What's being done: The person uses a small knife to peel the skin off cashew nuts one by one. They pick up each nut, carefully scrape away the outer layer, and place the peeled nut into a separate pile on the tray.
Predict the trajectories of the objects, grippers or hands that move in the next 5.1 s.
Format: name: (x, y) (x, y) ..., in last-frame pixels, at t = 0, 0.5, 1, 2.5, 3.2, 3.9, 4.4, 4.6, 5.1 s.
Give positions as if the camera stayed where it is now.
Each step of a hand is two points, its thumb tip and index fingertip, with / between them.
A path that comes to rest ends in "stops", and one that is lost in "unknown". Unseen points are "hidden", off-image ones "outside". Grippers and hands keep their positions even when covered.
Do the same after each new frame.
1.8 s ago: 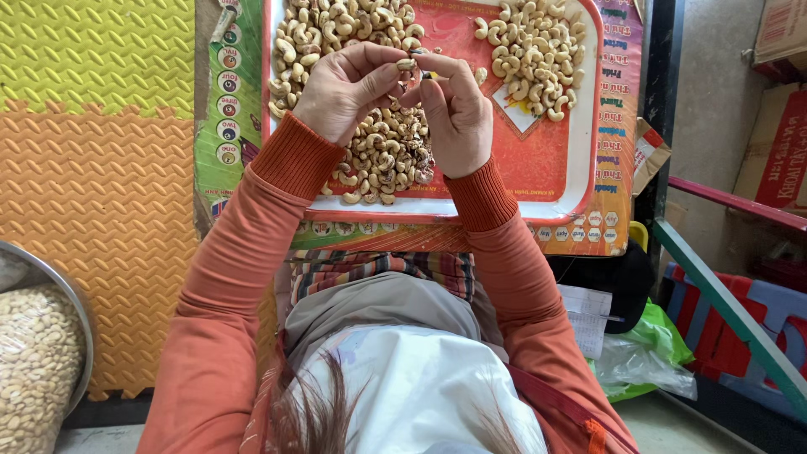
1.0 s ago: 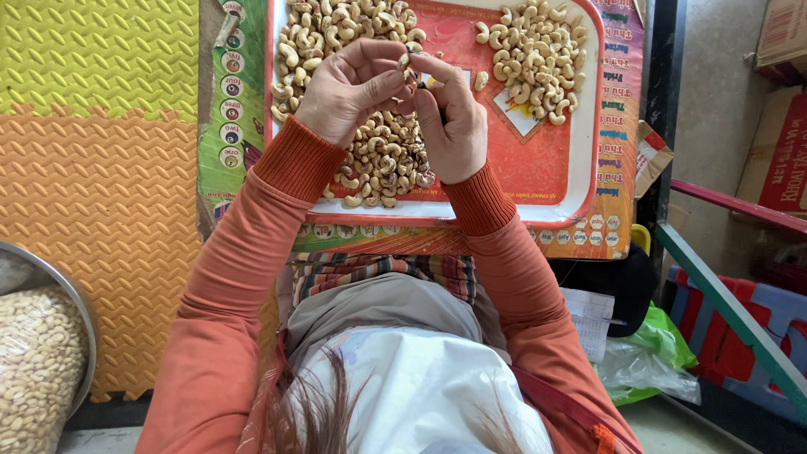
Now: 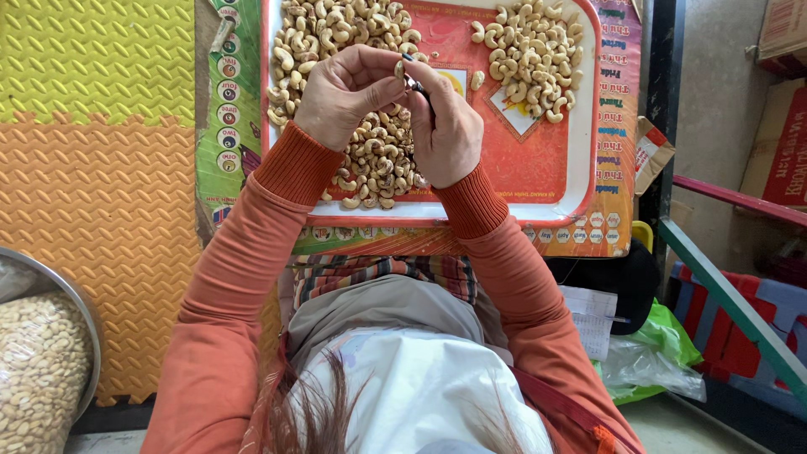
small black-handled knife: (429, 106) (425, 100) (431, 107) (434, 86) (435, 91) (429, 101) (431, 111) stops
left hand: (400, 85)/(401, 62) (402, 78)/(399, 60) (402, 80)/(404, 60) (407, 83)/(413, 60) (395, 68)/(392, 55) (384, 63)/(386, 52) (398, 79)/(390, 62) (397, 81)/(395, 48) (400, 82)/(394, 56)

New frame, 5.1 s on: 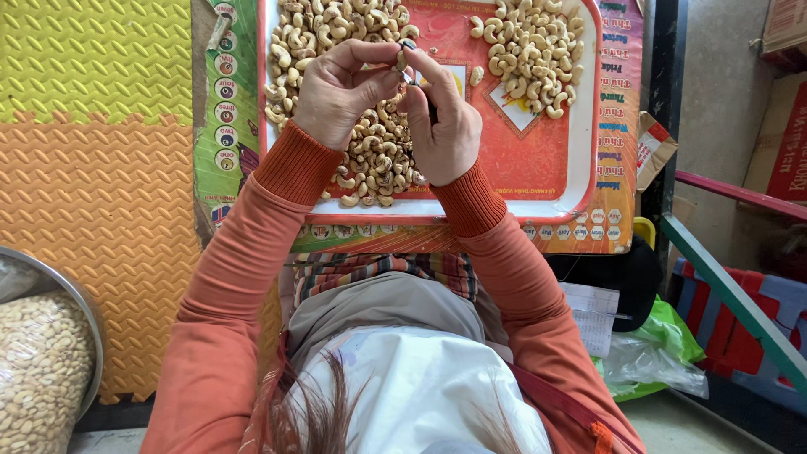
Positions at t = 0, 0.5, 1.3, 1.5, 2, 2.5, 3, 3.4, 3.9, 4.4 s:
small black-handled knife: (430, 108) (430, 101) (429, 97) (434, 95) (543, 89) (478, 62) (490, 55) (455, 60) (443, 68) (426, 81)
cashew nut: (401, 59) (402, 61) (393, 61) (402, 72) (525, 60) hidden hidden hidden hidden hidden
left hand: (397, 79)/(392, 52) (395, 76)/(394, 53) (383, 64)/(386, 49) (390, 71)/(399, 61) (378, 60)/(385, 62) (409, 112)/(412, 94) (436, 133)/(439, 95) (416, 112)/(396, 128) (383, 88)/(374, 84) (384, 58)/(378, 55)
right hand: (416, 89)/(413, 55) (416, 86)/(410, 58) (416, 91)/(409, 61) (410, 86)/(415, 60) (547, 45)/(550, 46) (463, 55)/(466, 18) (475, 45)/(476, 17) (443, 53)/(441, 21) (439, 62)/(433, 30) (420, 81)/(408, 48)

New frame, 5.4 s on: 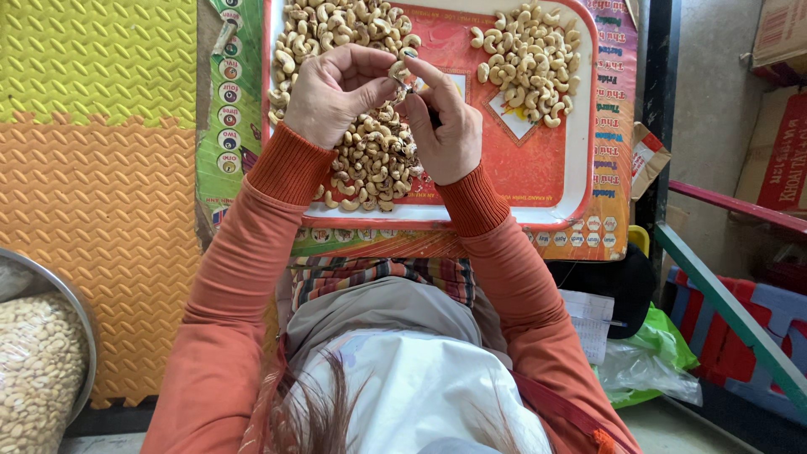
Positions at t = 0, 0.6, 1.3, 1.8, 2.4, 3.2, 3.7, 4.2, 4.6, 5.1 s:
right hand: (410, 96)/(412, 63) (411, 95)/(409, 68) (408, 96)/(408, 69) (415, 91)/(407, 69) (416, 93)/(407, 70) (408, 101)/(404, 73) (410, 100)/(401, 77) (410, 95)/(403, 80) (407, 100)/(400, 83) (403, 103)/(410, 61)

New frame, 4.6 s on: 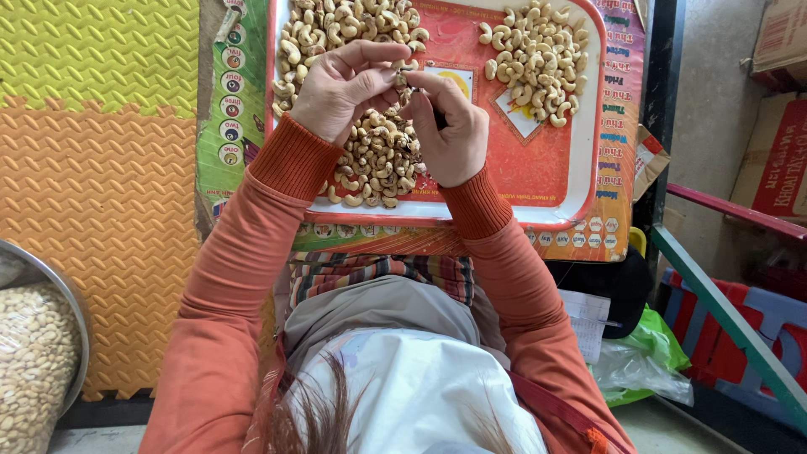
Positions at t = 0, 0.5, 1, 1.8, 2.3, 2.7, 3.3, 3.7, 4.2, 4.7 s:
left hand: (394, 71)/(405, 54) (394, 69)/(396, 56) (392, 68)/(402, 58) (399, 80)/(407, 58) (400, 83)/(404, 63) (406, 82)/(403, 62) (408, 85)/(409, 55) (408, 88)/(408, 62) (417, 89)/(400, 70) (416, 86)/(397, 69)
right hand: (416, 95)/(410, 78) (413, 98)/(421, 55) (419, 97)/(413, 68) (423, 87)/(420, 56) stops

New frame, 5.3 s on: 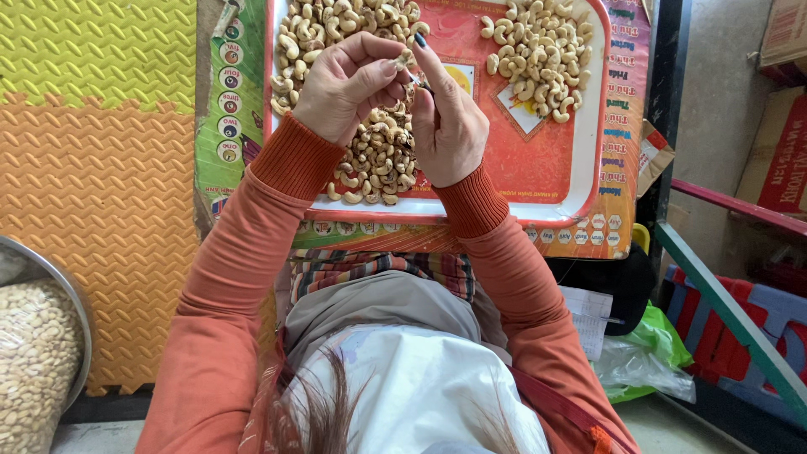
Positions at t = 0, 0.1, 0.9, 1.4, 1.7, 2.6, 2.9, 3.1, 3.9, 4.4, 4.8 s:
left hand: (394, 65)/(398, 55) (396, 67)/(400, 57) (398, 71)/(398, 62) (400, 74)/(398, 64) (405, 79)/(400, 64) (405, 80)/(407, 58) (402, 79)/(407, 60) (401, 77)/(408, 62) (400, 74)/(407, 66) stops

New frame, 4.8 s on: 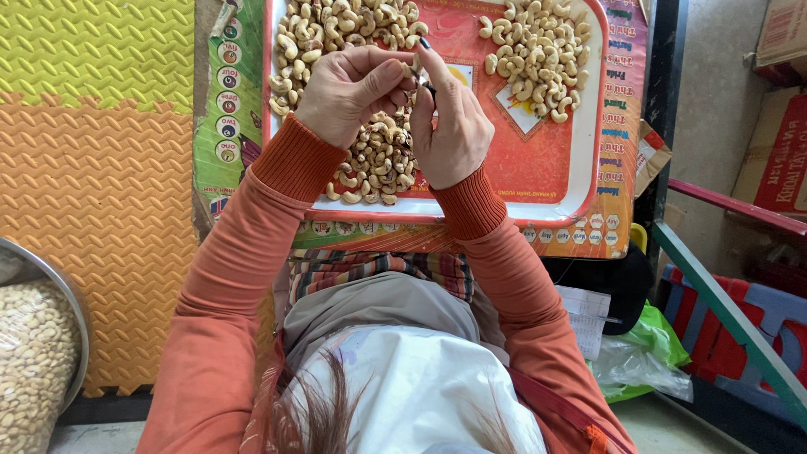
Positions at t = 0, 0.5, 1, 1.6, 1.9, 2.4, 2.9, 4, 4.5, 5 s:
small black-handled knife: (438, 105) (439, 107) (442, 109) (445, 108) (446, 109) (445, 108) (446, 109) (444, 101) (517, 104) (551, 103)
cashew nut: (416, 63) (414, 65) (415, 64) (412, 72) (414, 72) (414, 70) (417, 71) (416, 70) (528, 44) hidden
left hand: (397, 69)/(412, 59) (396, 69)/(410, 60) (397, 70)/(409, 66) (400, 72)/(407, 74) (399, 73)/(407, 75) (404, 75)/(410, 66) (410, 76)/(414, 71) (410, 73)/(415, 66) (395, 88)/(387, 82) (385, 86)/(369, 83)
right hand: (426, 86)/(427, 53) (423, 87)/(425, 53) (427, 85)/(424, 53) (429, 80)/(423, 52) (428, 77)/(424, 54) (427, 83)/(423, 51) (429, 80)/(423, 52) (423, 83)/(424, 66) (535, 47)/(537, 56) (595, 63)/(594, 43)

